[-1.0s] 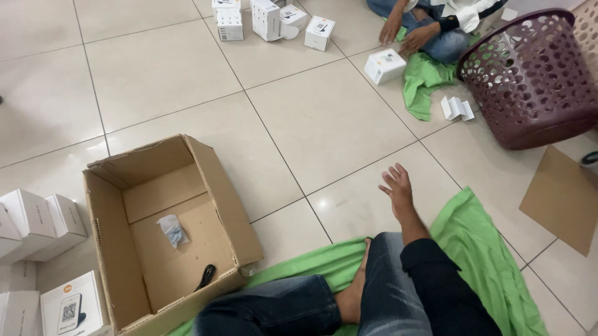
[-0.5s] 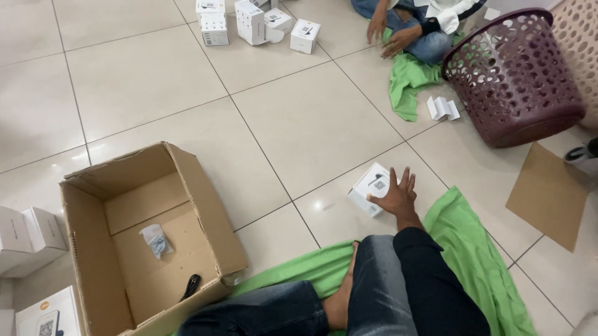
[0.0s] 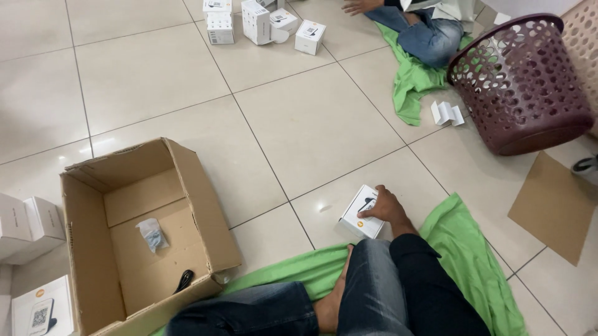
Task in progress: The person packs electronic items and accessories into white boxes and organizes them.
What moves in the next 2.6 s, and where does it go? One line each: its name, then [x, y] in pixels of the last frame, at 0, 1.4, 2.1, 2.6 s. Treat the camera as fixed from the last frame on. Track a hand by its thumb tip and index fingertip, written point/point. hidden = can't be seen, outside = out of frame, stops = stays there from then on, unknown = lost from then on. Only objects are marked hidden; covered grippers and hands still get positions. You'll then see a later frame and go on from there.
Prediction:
white product box with QR code picture: [365, 211] [284, 224] [282, 235] [282, 241]
left hand: [359, 267]/[372, 259] [270, 233]/[252, 241] [266, 245]/[266, 242] [267, 243]/[274, 259]
right hand: [359, 217]/[379, 189] [297, 239]/[301, 242] [298, 240]/[300, 233] [297, 234]/[295, 249]

